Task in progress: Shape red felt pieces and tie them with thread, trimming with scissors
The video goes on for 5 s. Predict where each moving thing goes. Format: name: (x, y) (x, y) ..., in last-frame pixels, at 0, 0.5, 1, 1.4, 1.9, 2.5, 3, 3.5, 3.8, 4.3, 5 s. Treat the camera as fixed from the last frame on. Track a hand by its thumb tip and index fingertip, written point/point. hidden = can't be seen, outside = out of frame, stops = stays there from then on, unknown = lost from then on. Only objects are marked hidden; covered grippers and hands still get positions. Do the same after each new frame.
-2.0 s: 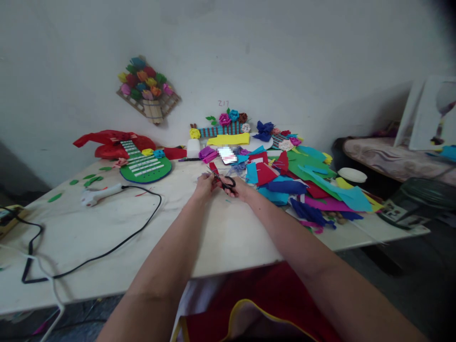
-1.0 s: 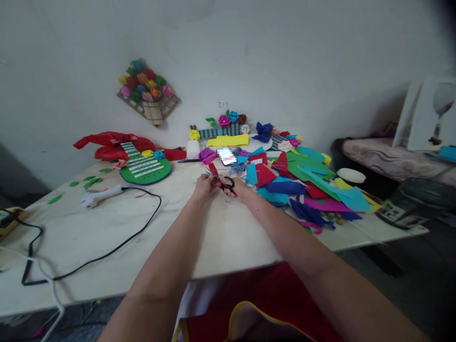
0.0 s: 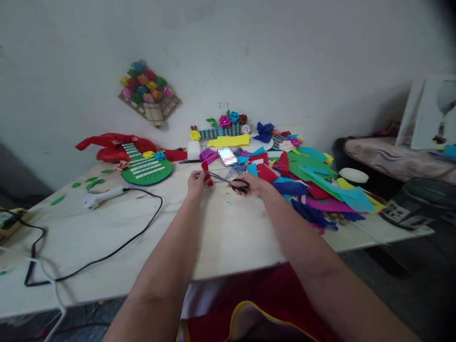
black-handled scissors: (234, 183) (240, 189) (246, 186) (227, 189) (238, 183) (235, 188) stops
folded red felt piece: (207, 173) (200, 170) (196, 166) (198, 165) (200, 166) (216, 175) (222, 176) (220, 178) (220, 179) (224, 180) (227, 181)
tangle of gray thread: (229, 174) (229, 174) (229, 174) (215, 181) (227, 176) (224, 178) (230, 176) (235, 174) (235, 174) hidden hidden
left hand: (204, 169)/(202, 172) (197, 165)/(196, 170) (192, 164)/(192, 168) (194, 162)/(194, 167) (196, 163)/(198, 168) (215, 170)/(217, 173) (226, 174)/(225, 180) (225, 179)/(222, 176) (225, 180)/(217, 175) (226, 181)/(219, 174) (229, 179)/(229, 181)
right hand: (230, 184)/(231, 189) (236, 196)/(240, 194) (243, 188)/(247, 186) (223, 192)/(227, 188) (235, 184)/(239, 179) (224, 185)/(224, 185) (223, 179)/(222, 181) (268, 158)/(265, 160) (265, 158)/(262, 161) (230, 169)/(228, 174) (227, 174)/(229, 176)

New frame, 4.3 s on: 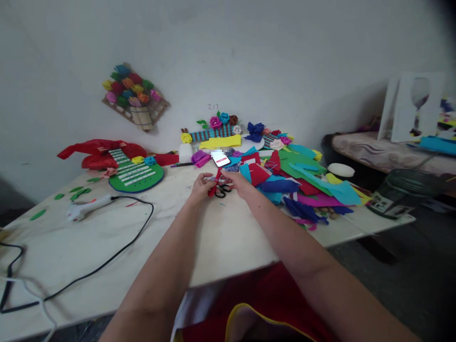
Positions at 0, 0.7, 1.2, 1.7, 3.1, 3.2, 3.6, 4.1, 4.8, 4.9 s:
left hand: (218, 183)/(211, 176) (221, 181)/(222, 182) (225, 185)/(220, 186) (221, 183)/(221, 180) (217, 186)/(221, 181) (216, 186)/(221, 182) (217, 188)/(220, 182) (223, 188)/(227, 184) (221, 184)/(222, 185) (220, 182)/(223, 185)
right hand: (222, 171)/(220, 175) (219, 176)/(222, 178) (218, 175)/(223, 179) (223, 172)/(224, 174) (222, 182)/(219, 179) (222, 182)/(219, 179) (222, 184)/(219, 182) (224, 172)/(226, 176) stops

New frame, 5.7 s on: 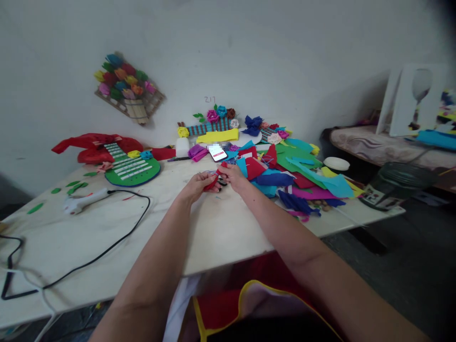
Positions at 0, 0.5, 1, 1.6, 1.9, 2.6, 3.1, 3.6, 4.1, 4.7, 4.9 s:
folded red felt piece: (214, 180) (216, 177) (218, 178) (225, 169) (217, 173) (216, 177) (215, 179) (217, 179) (217, 176) (214, 173) (215, 172)

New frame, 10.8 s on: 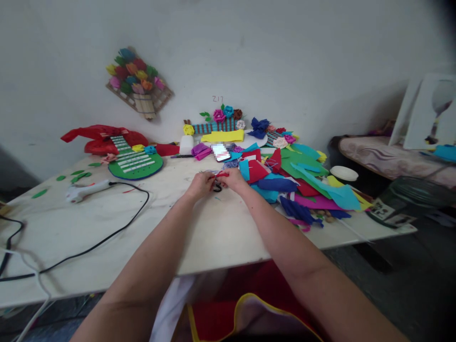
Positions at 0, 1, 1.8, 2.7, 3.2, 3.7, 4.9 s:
folded red felt piece: (219, 175) (214, 179) (216, 176) (220, 169) (216, 166) stops
left hand: (214, 179)/(217, 182) (213, 177)/(216, 177) (214, 179)/(218, 176) (219, 172)/(216, 175) (215, 169)/(213, 172) (211, 167)/(210, 170) (211, 171)/(212, 174)
right hand: (218, 179)/(217, 178) (218, 178)/(216, 177) (219, 177)/(217, 177) (223, 168)/(223, 168) (219, 167)/(219, 169) (215, 166)/(215, 166) (215, 170)/(215, 171)

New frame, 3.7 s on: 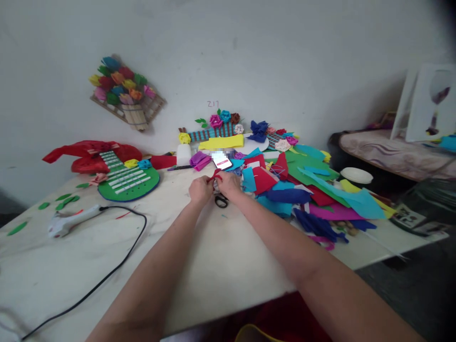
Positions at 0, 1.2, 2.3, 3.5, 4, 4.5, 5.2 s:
folded red felt piece: (215, 177) (217, 180) (212, 189) (207, 183) (207, 184) stops
left hand: (213, 179)/(212, 182) (214, 184)/(215, 186) (211, 186)/(213, 179) (204, 186)/(210, 181) (204, 187)/(211, 182) (204, 188)/(212, 182) (207, 186)/(214, 187)
right hand: (218, 178)/(217, 177) (218, 183)/(218, 183) (217, 186)/(214, 184) (215, 186)/(210, 183) (212, 189)/(207, 187) (212, 190)/(207, 190) (214, 187)/(212, 186)

